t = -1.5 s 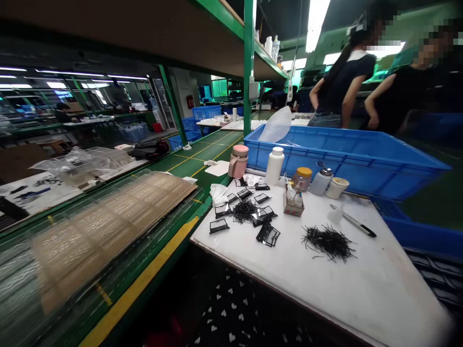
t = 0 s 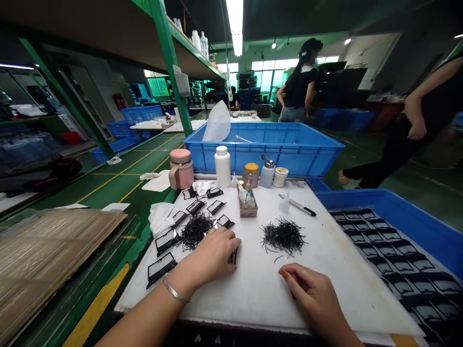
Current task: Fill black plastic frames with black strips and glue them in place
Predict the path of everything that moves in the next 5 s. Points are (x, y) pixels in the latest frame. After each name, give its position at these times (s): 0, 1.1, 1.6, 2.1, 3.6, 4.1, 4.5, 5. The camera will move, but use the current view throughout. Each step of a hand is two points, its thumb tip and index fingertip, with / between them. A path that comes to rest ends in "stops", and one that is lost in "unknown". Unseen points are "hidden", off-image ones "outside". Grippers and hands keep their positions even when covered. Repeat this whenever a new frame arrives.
black plastic frame: (233, 253) (251, 217) (252, 212) (273, 193) (255, 202) stops
left hand: (235, 266)/(240, 249) (243, 203)/(253, 196) (254, 206)/(240, 194) (280, 257)/(281, 261) unknown
right hand: (286, 272)/(281, 279) (274, 199)/(271, 201) (262, 213)/(263, 217) (284, 196)/(283, 200) (268, 205)/(269, 210) (272, 201)/(270, 209) (268, 202)/(267, 208) (267, 202)/(264, 208)

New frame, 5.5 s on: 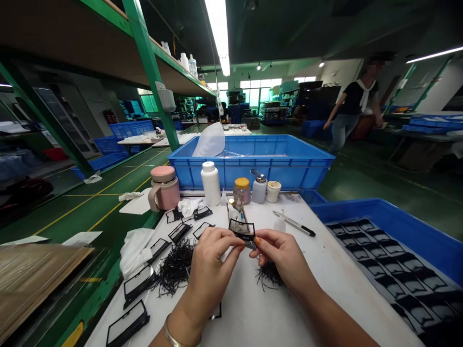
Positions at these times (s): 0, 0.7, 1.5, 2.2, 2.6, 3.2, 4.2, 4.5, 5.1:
black plastic frame: (242, 233) (239, 239) (244, 243) (239, 242) (239, 243) (243, 241) (240, 243) (241, 242) (242, 239)
thin black strip: hidden hidden hidden hidden hidden hidden hidden (204, 227) (242, 245)
left hand: (241, 244)/(245, 244) (239, 244)/(243, 245) (239, 244)/(243, 244) (239, 241)/(233, 229) (240, 242)/(235, 231) (227, 234)/(219, 218) (186, 238)/(189, 240) (197, 232)/(203, 229) (241, 246)/(240, 247)
right hand: (254, 236)/(247, 237) (250, 243)/(245, 242) (248, 245)/(251, 253) (251, 248)/(248, 248) (252, 249)/(250, 249) (251, 244)/(253, 247) (249, 244)/(251, 248) (250, 242)/(252, 247) (251, 239)/(252, 245)

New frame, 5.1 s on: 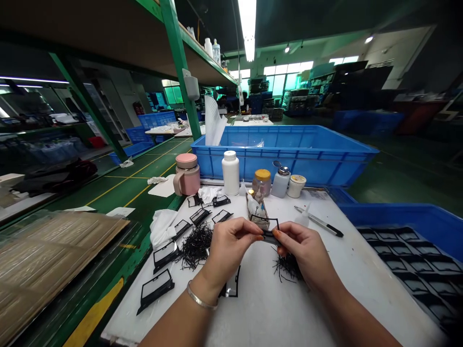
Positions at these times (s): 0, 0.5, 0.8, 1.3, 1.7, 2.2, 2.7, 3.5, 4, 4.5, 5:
black plastic frame: (264, 228) (266, 227) (265, 225) (264, 225) (267, 227) (267, 228) (266, 230) (271, 235) (270, 230) stops
thin black strip: (264, 234) (260, 228) (249, 222) (253, 231) (259, 232) (262, 236) (263, 236) (265, 239) (265, 234) stops
left hand: (263, 235)/(261, 236) (251, 227)/(258, 229) (244, 220)/(247, 223) (253, 229)/(252, 230) (257, 230)/(257, 230) (259, 237)/(262, 238) (260, 237)/(262, 237) (265, 240)/(263, 240) (260, 233)/(264, 234) (255, 233)/(261, 236) (255, 232)/(259, 235)
right hand: (273, 229)/(273, 236) (276, 228)/(275, 234) (277, 226)/(276, 231) (272, 231)/(269, 232) (271, 232)/(268, 233) (271, 231)/(267, 231) (270, 234)/(266, 232) (267, 239)/(271, 239) (270, 233)/(267, 231) stops

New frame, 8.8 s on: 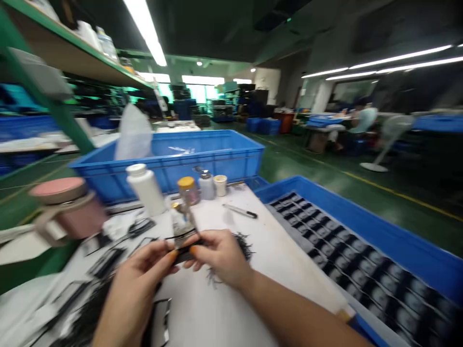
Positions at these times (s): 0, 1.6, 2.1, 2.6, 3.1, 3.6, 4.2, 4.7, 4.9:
right hand: (186, 251)/(182, 247) (181, 254)/(179, 255) (179, 253)/(178, 256) (182, 248)/(181, 250) (184, 249)/(181, 253) (189, 245)/(185, 247) (191, 243)/(186, 246) (192, 240)/(184, 246) (196, 235)/(185, 246)

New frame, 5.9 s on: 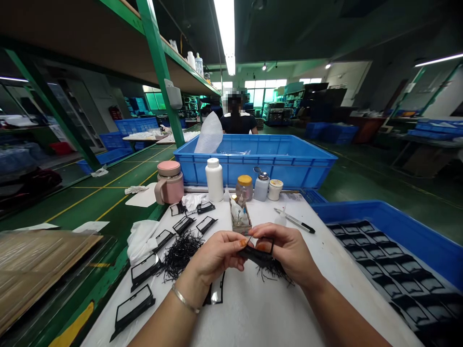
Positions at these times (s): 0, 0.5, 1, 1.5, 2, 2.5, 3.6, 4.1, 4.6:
black plastic frame: (257, 251) (253, 240) (260, 251) (255, 235) stops
small translucent glue bottle: (281, 219) (281, 219) (281, 219) (281, 219) (287, 213) (297, 230) (276, 238) stops
left hand: (250, 243)/(254, 248) (246, 231)/(248, 228) (257, 255)/(259, 254) (254, 242)/(254, 242) (249, 240)/(252, 243) stops
right hand: (256, 242)/(255, 238) (258, 234)/(254, 230) (257, 234)/(254, 237) (284, 212)/(288, 201) (281, 208)/(280, 203) (289, 232)/(296, 226) (273, 242)/(276, 234) stops

